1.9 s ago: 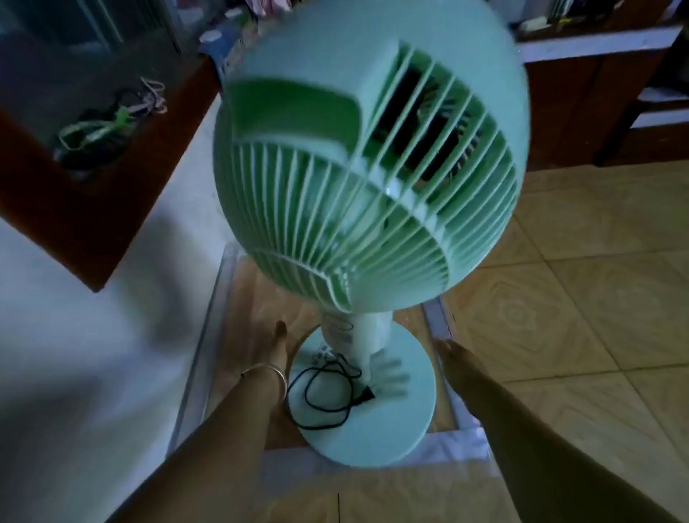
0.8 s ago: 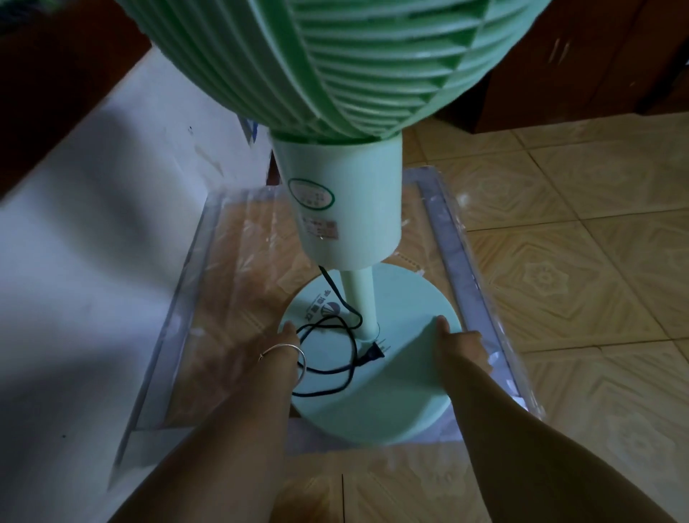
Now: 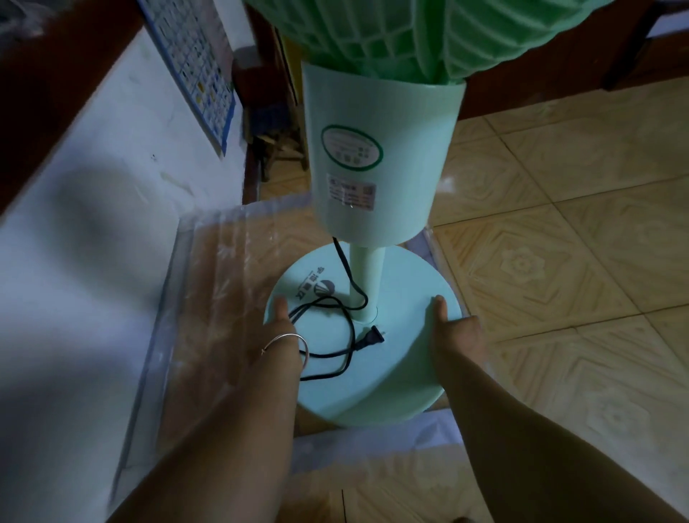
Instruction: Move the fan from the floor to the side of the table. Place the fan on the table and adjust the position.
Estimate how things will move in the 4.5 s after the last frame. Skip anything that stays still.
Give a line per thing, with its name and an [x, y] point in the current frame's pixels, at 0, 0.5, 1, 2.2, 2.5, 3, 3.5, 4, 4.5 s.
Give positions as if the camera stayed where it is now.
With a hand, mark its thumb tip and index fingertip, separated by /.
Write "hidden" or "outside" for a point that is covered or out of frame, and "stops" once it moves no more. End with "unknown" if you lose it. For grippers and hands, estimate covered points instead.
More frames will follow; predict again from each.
mint green electric fan: [371, 189] [556, 12] outside outside outside outside outside outside outside
black fan plug with cord: [370, 338] [642, 183] outside outside outside outside outside outside outside
left hand: [280, 294]/[260, 324] [443, 97]/[398, 191] outside outside outside outside outside outside outside
right hand: [442, 290]/[456, 320] outside outside outside outside outside outside outside outside

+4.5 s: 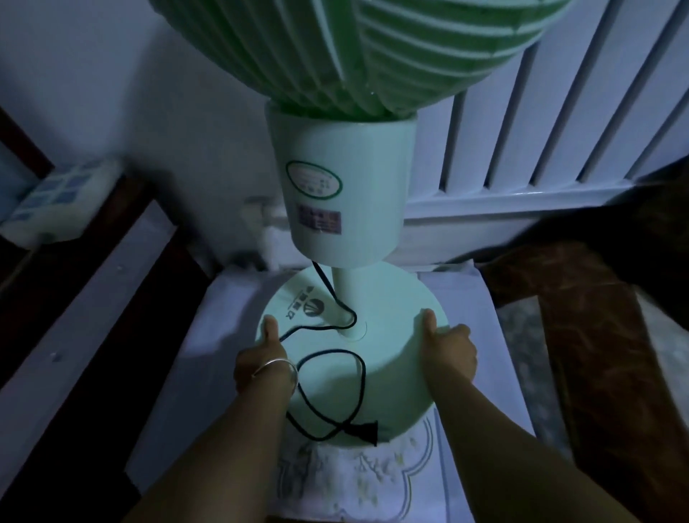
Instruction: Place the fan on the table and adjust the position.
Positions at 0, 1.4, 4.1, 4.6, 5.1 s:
mint green electric fan: [344, 199] [371, 217] [335, 138] [331, 135] [327, 133]
black fan plug with cord: [364, 432] [352, 449] stops
left hand: [267, 318]/[253, 359] [281, 314]/[270, 353] unknown
right hand: [434, 309]/[452, 334] [331, 304]/[342, 290] outside outside unknown

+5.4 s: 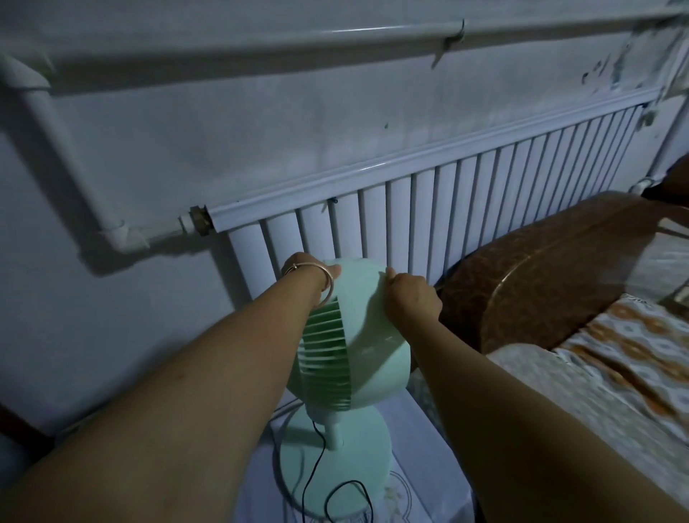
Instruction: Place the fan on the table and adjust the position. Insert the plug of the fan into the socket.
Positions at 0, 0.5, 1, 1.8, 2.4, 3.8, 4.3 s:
mint green electric fan: [342, 377] [339, 378] [338, 379] [337, 357] [339, 360] [295, 398] [295, 398]
black fan plug with cord: hidden outside outside outside outside [132, 471] [163, 492]
left hand: [342, 265]/[315, 276] [345, 267]/[317, 274] [342, 264]/[313, 270] [259, 392]/[255, 402] [329, 499]/[328, 503] [82, 460]/[84, 465] [114, 498]/[109, 506]
right hand: [396, 262]/[397, 284] [399, 269]/[396, 291] [396, 269]/[393, 295] [390, 409]/[388, 415] [360, 485]/[361, 475] [139, 474]/[146, 479] [175, 495]/[183, 499]

